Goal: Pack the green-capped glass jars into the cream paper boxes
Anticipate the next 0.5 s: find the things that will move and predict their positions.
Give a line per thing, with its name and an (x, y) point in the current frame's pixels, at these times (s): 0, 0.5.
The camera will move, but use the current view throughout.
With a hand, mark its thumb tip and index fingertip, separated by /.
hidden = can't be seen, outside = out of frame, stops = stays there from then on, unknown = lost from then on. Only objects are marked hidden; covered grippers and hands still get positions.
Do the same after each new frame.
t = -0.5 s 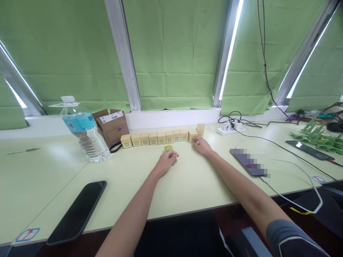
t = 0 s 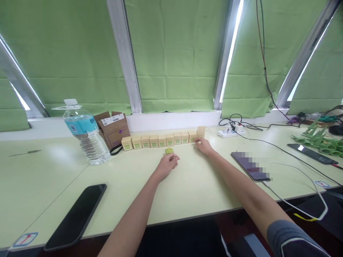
right hand: (198, 143)/(195, 141) (202, 132)/(207, 125)

